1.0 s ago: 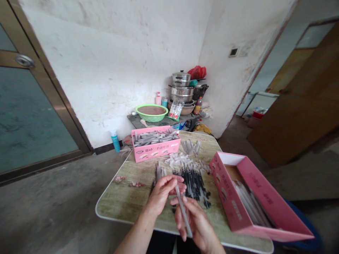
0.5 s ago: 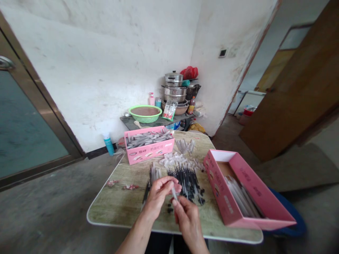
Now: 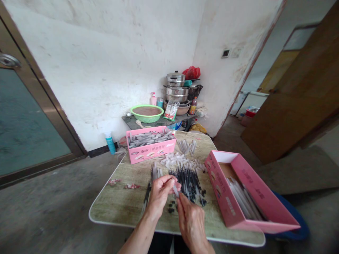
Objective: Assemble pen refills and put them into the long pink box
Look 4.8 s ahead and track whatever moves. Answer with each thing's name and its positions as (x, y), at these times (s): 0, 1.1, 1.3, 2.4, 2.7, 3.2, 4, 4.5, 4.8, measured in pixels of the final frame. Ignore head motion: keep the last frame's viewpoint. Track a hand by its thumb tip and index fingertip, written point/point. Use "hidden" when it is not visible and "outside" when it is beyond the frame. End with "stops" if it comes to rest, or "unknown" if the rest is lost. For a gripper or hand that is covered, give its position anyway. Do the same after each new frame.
translucent gray pen: (176, 193) (176, 199) (198, 188) hidden hidden hidden hidden hidden hidden
translucent gray pen: hidden hidden hidden (166, 177) (174, 199) (178, 194) (183, 196) (239, 186) hidden
left hand: (174, 178)/(176, 180) (169, 169)/(170, 170) (167, 161)/(167, 161) (153, 170)/(154, 166) (165, 175)/(171, 177) (174, 179)/(177, 182) (161, 164)/(163, 164) (158, 159)/(156, 154) (148, 167)/(148, 164)
right hand: (178, 200)/(175, 200) (176, 208)/(174, 212) (199, 196)/(196, 194) (169, 186)/(168, 190) (176, 195)/(172, 205) (180, 198)/(176, 207) (184, 204)/(183, 209) (246, 186)/(249, 187) (186, 186)/(185, 185)

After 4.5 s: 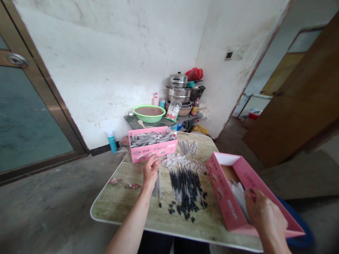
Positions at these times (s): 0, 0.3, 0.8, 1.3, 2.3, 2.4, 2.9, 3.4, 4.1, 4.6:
translucent gray pen: (159, 185) (159, 185) (161, 179) (173, 199) (180, 193) (180, 193) (175, 203) (255, 188) hidden hidden
translucent gray pen: hidden hidden hidden hidden hidden hidden hidden hidden (156, 175) (163, 179)
left hand: (160, 160)/(157, 155) (149, 167)/(150, 164) (148, 168)/(150, 164) (169, 176)/(175, 175) (179, 182)/(182, 185) (178, 181)/(181, 184) (165, 167)/(167, 167) unknown
right hand: (249, 190)/(251, 190) (187, 187)/(186, 187) (166, 190)/(166, 194) (179, 201)/(172, 210) (178, 202)/(176, 205) (180, 199)/(177, 203) (177, 210)/(176, 217) (252, 190)/(256, 193) (159, 182)/(160, 181) (166, 186)/(166, 192)

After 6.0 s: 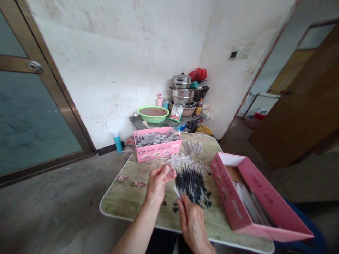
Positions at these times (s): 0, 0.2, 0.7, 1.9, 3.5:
translucent gray pen: (178, 194) (183, 197) (239, 190) hidden hidden
translucent gray pen: (159, 182) (159, 182) (159, 182) (173, 195) (186, 193)
left hand: (170, 167)/(172, 168) (168, 161)/(169, 160) (160, 160)/(159, 156) (171, 175)/(173, 172) (188, 184)/(186, 183)
right hand: (178, 201)/(176, 207) (184, 204)/(181, 209) (242, 183)/(245, 181) (176, 206)/(177, 213) (188, 197)/(181, 206)

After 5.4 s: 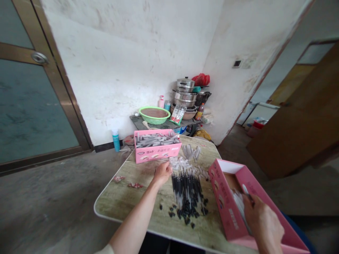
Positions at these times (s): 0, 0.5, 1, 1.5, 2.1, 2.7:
black pen refill: hidden (155, 179) (154, 175) (168, 186) hidden hidden
small bunch of black refills: hidden (149, 199) (147, 198) (160, 193) (168, 192) (173, 193)
right hand: (246, 194)/(247, 196) (196, 192)/(194, 192) (157, 182)/(157, 182) (173, 193)/(172, 195) (178, 212)/(176, 212) (180, 220)/(176, 218)

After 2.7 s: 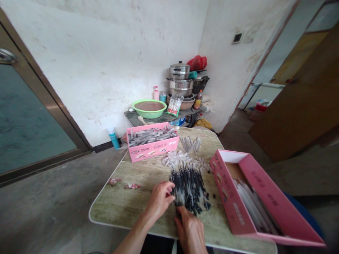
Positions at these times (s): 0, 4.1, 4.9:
bunch of translucent pen barrels: hidden (154, 184) (152, 192)
left hand: (172, 197)/(176, 188) (153, 179)/(154, 174) (158, 179)/(160, 171)

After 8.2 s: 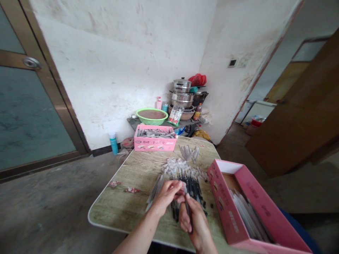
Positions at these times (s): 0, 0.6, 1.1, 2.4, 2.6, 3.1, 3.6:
translucent gray pen: (187, 202) (174, 193) (174, 195) (172, 192) stops
left hand: (180, 178)/(182, 180) (167, 174)/(169, 175) (168, 175)/(170, 176) (166, 174)/(168, 175) stops
right hand: (188, 195)/(179, 202) (181, 202)/(173, 212) (179, 205)/(174, 216) (179, 202)/(174, 210) (177, 204)/(176, 213) (179, 202)/(174, 211) (179, 205)/(176, 212)

